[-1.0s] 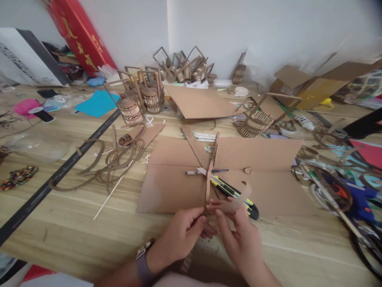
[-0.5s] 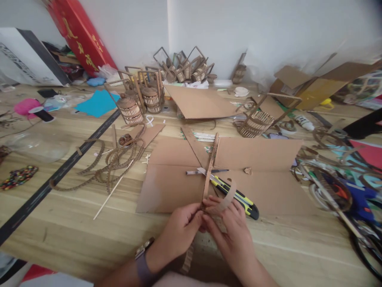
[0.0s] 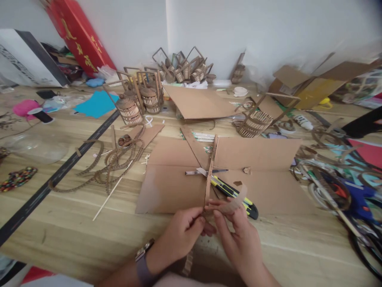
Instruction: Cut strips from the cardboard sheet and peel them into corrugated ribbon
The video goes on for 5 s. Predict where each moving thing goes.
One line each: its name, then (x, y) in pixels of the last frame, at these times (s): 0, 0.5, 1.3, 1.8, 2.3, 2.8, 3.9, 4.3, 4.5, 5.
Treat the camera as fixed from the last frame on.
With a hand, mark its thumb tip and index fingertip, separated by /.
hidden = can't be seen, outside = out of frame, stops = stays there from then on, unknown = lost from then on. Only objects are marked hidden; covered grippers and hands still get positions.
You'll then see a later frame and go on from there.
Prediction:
left hand: (211, 216)/(218, 220) (209, 212)/(215, 215) (209, 211)/(215, 213) (211, 215)/(218, 218) (205, 209)/(209, 218) (209, 216)/(215, 224) (205, 215)/(204, 227) (206, 215)/(203, 234) (208, 217)/(203, 238) (205, 216)/(206, 224)
right hand: (215, 212)/(211, 208) (209, 213)/(206, 213) (208, 214)/(206, 212) (215, 211)/(212, 207) (207, 213)/(204, 207) (219, 207)/(214, 207) (213, 215)/(204, 211) (212, 219)/(204, 215) (213, 217)/(207, 217) (213, 208)/(210, 213)

